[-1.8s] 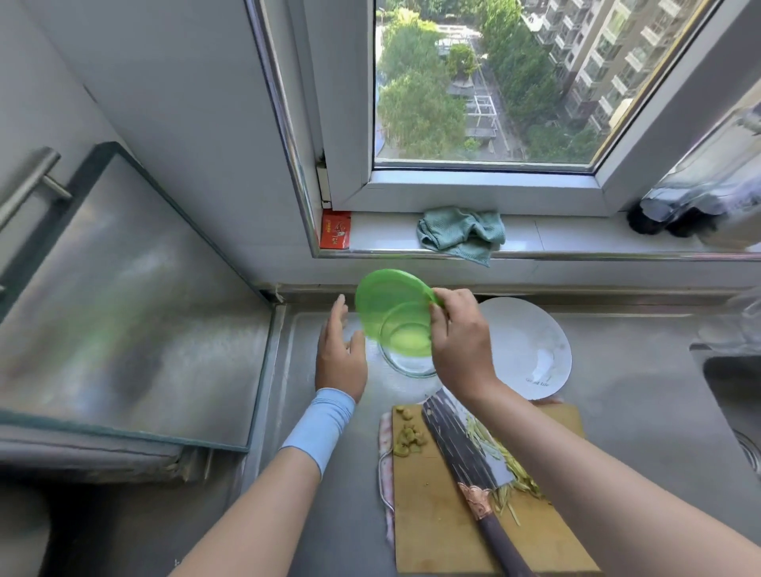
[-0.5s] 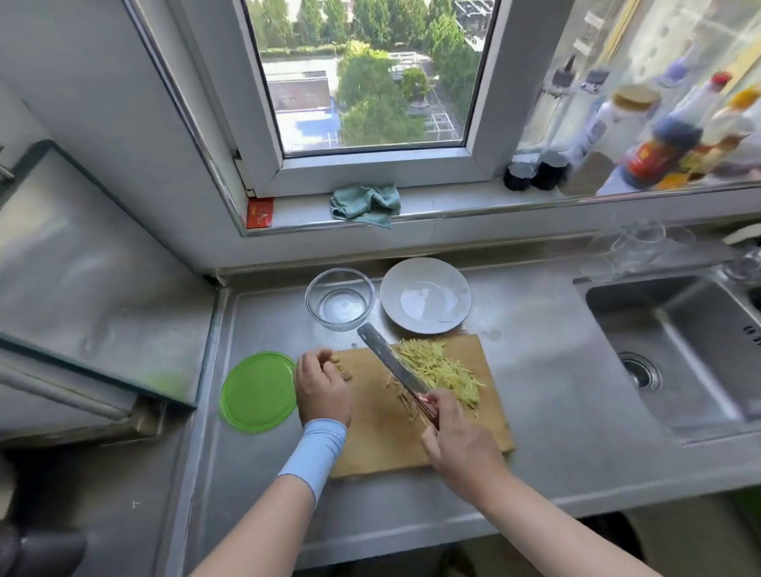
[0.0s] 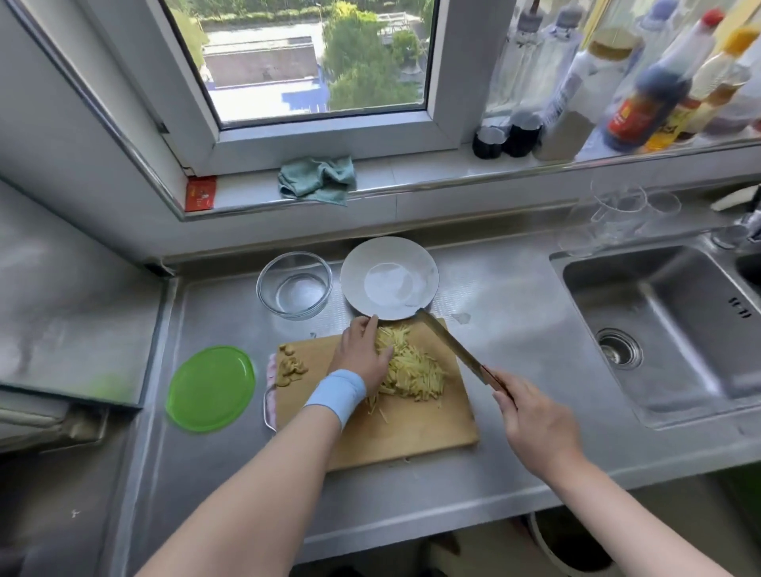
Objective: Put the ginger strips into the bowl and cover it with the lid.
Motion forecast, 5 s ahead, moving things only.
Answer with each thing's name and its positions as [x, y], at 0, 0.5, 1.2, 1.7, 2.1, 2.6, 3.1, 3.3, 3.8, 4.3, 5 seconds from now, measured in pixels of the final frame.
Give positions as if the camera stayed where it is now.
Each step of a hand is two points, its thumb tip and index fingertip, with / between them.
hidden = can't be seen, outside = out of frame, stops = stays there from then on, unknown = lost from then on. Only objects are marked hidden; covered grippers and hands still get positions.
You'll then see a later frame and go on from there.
cleaver with dark handle: [461, 352] [441, 359] [463, 364] [441, 385] [417, 382] [339, 298] [294, 262] [296, 259] [285, 257] stops
pile of ginger strips: [410, 366] [410, 366] [410, 366] [415, 372] [406, 369] [355, 292] [316, 272] [311, 274] [299, 283] stops
left hand: [389, 344]/[373, 316] [391, 365]/[388, 339] [400, 375]/[392, 337] [425, 379]/[401, 333] [428, 383]/[412, 344] [361, 300]/[354, 270] [320, 270]/[321, 255] [313, 268]/[315, 258] [289, 261]/[299, 245] [293, 286]/[304, 262] [304, 282]/[316, 266]
right hand: [497, 399]/[491, 375] [481, 394]/[473, 375] [497, 400]/[486, 402] [468, 417]/[454, 430] [438, 417]/[422, 425] [372, 337]/[359, 353] [320, 298]/[305, 310] [322, 297]/[309, 306] [318, 295]/[311, 300] [318, 301]/[312, 308] [322, 296]/[310, 303]

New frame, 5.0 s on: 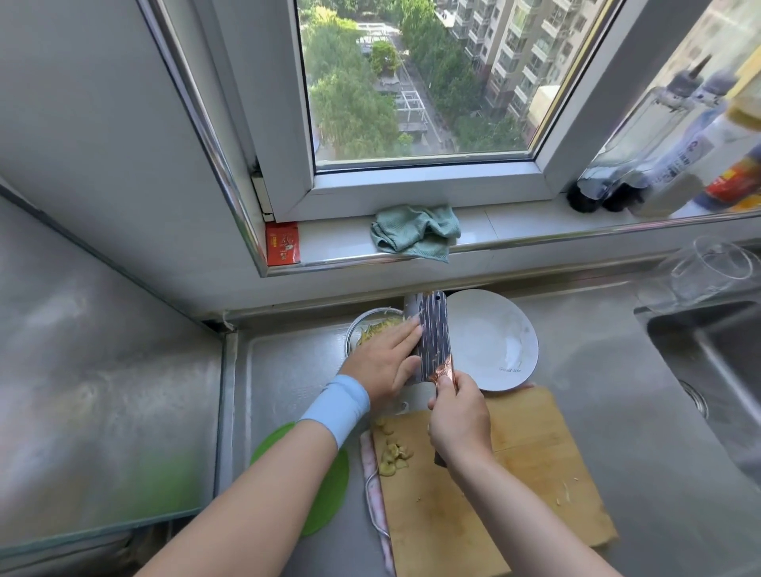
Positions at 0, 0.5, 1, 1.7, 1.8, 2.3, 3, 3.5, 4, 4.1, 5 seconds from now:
cleaver with dark handle: [434, 345] [436, 347] [441, 349] [460, 347] [493, 353] [621, 481] [564, 507] [519, 516] [467, 360] [452, 356] [448, 358]
left hand: [417, 354]/[417, 329] [392, 331]/[394, 315] [423, 339]/[426, 303] [388, 355]/[386, 338] [391, 355]/[389, 334] [518, 510]/[487, 426] [514, 477]/[482, 428] [499, 469]/[476, 423] [443, 318]/[439, 287] [429, 320]/[428, 293] [387, 340]/[390, 337]
right hand: [448, 375]/[432, 382] [458, 377]/[446, 392] [457, 376]/[447, 391] [485, 377]/[472, 388] [521, 385]/[511, 404] [646, 526]/[645, 559] [581, 544]/[578, 561] [519, 547]/[525, 573] [479, 388]/[470, 410] [465, 382]/[455, 405] [476, 389]/[472, 408]

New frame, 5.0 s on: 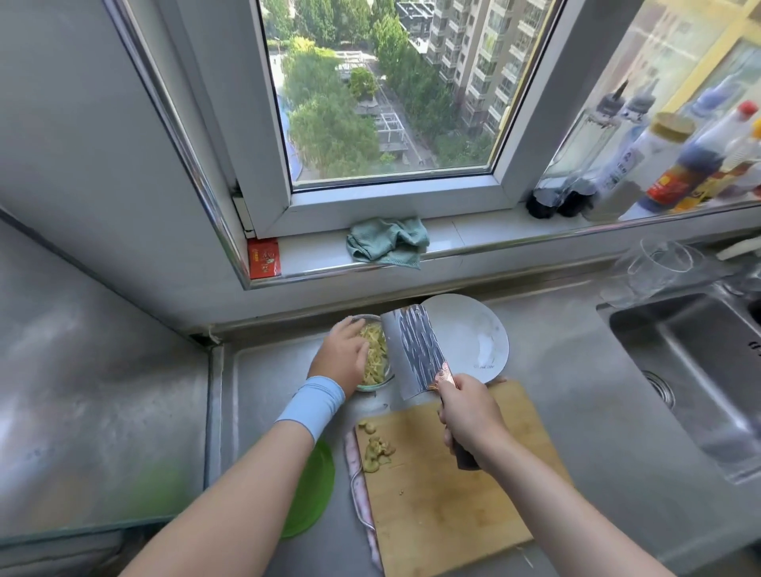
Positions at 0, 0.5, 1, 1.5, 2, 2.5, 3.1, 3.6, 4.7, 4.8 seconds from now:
green plastic lid: [306, 490] [306, 490] [306, 490] [306, 490] [306, 490] [306, 490] [306, 490] [302, 483] [365, 342] [366, 344]
cleaver with dark handle: [420, 355] [435, 360] [479, 443] [467, 424] [401, 378] [399, 378] [466, 436] [463, 444] stops
left hand: [366, 344]/[369, 341] [353, 339]/[362, 325] [398, 386]/[415, 385] [451, 414]/[447, 395] [398, 367]/[395, 345] [375, 357]/[376, 348] [372, 416]/[385, 400] [274, 480]/[253, 459] [330, 345]/[329, 353] [330, 346]/[326, 347]
right hand: [447, 382]/[444, 400] [465, 404]/[475, 408] [534, 483]/[532, 459] [516, 458]/[510, 437] [430, 399]/[427, 388] [433, 395]/[429, 383] [521, 473]/[520, 458] [345, 473]/[330, 442] [398, 332]/[396, 315] [406, 338]/[395, 323]

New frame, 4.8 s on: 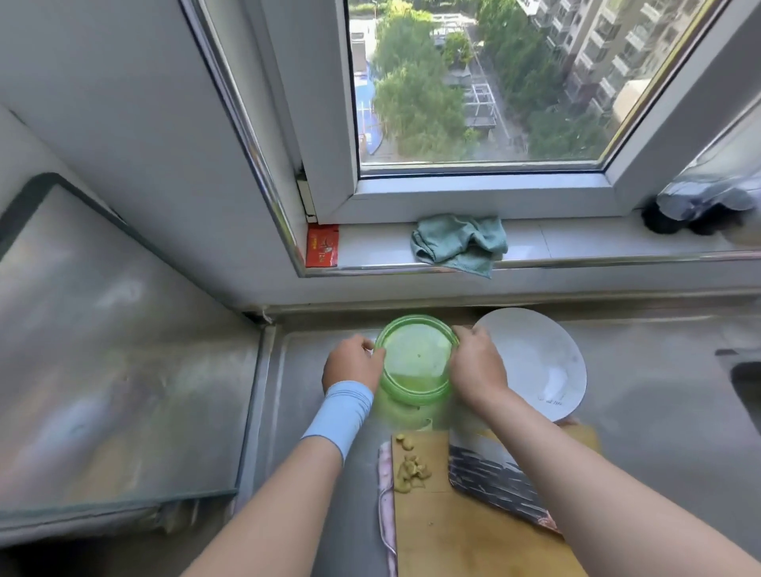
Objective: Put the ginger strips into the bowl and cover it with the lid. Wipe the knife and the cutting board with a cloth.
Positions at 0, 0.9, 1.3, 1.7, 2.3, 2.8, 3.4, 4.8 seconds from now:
green plastic lid: [416, 356] [402, 364] [379, 371] stops
cleaver with dark handle: [502, 488] [502, 488] [502, 488] [502, 488] [502, 488] [558, 506] outside outside
teal cloth: [459, 242] [459, 242] [459, 242] [450, 245] [516, 408] [480, 514] [673, 565] outside
left hand: [377, 349]/[374, 348] [389, 356]/[375, 333] [363, 369]/[347, 331] [429, 261]/[441, 230] [514, 388]/[511, 393] [491, 469]/[490, 469] outside outside
right hand: [463, 354]/[452, 335] [415, 351]/[435, 326] [466, 286]/[455, 269] [483, 242]/[476, 240] [576, 454]/[568, 449] [630, 572]/[631, 572] outside outside

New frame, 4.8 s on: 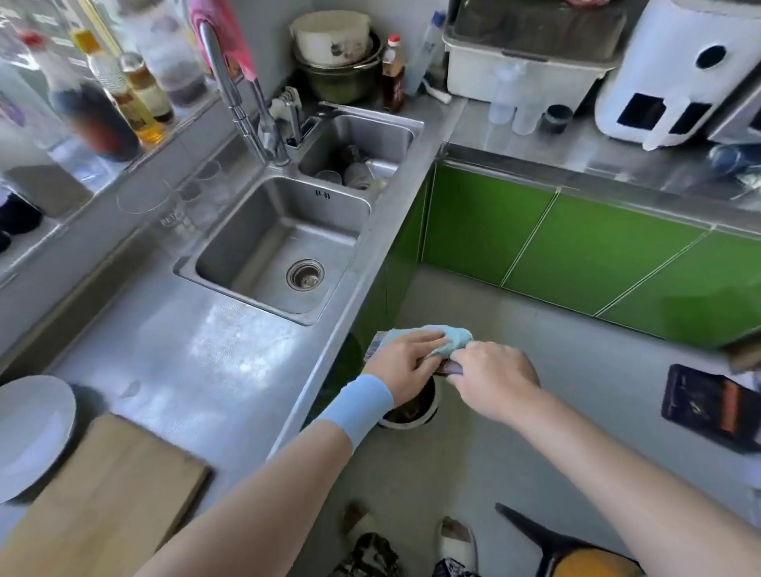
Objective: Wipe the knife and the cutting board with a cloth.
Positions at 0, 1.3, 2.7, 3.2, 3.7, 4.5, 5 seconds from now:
cleaver with dark handle: [438, 365] [464, 343] [87, 485] stops
teal cloth: [435, 339] [429, 293] outside outside outside outside outside
left hand: [433, 352]/[444, 336] [413, 322]/[425, 313] outside outside outside outside outside
right hand: [447, 361]/[454, 362] [490, 354]/[501, 361] [138, 474]/[129, 463] outside outside outside outside

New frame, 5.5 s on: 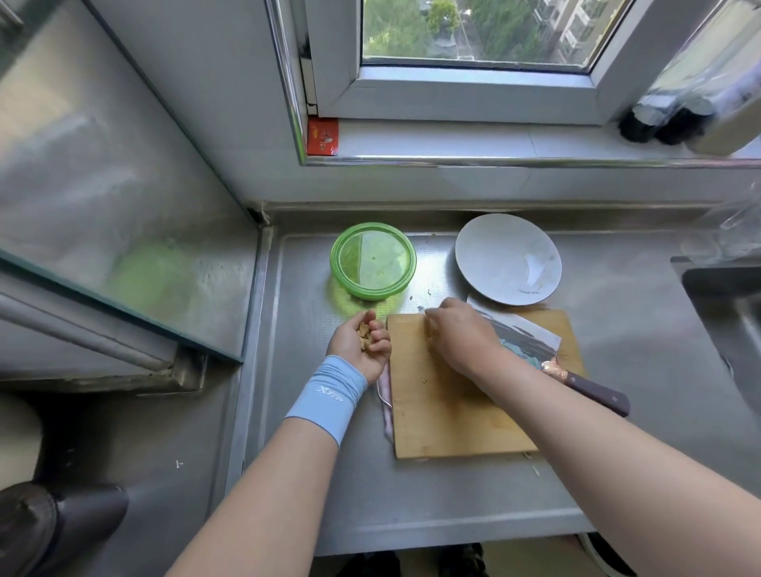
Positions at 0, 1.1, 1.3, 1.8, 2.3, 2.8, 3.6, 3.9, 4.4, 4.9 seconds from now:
teal cloth: [518, 353] [518, 353] [495, 357] outside outside outside [531, 419] [502, 425] [499, 429] [468, 398]
bunch of ginger scraps: [366, 337] [400, 350] [405, 329] [705, 426] outside hidden hidden hidden hidden hidden
left hand: [371, 313]/[376, 315] [409, 325]/[411, 326] [404, 311]/[411, 319] [692, 404]/[714, 420] outside outside [506, 388]/[478, 360] [484, 399]/[461, 371] [490, 402]/[472, 364] [512, 447]/[521, 435]
right hand: [440, 335]/[429, 329] [449, 301]/[446, 299] [486, 384]/[475, 334] outside outside outside [565, 470]/[561, 466] [535, 463]/[543, 470] [556, 458]/[552, 456] [539, 455]/[539, 456]

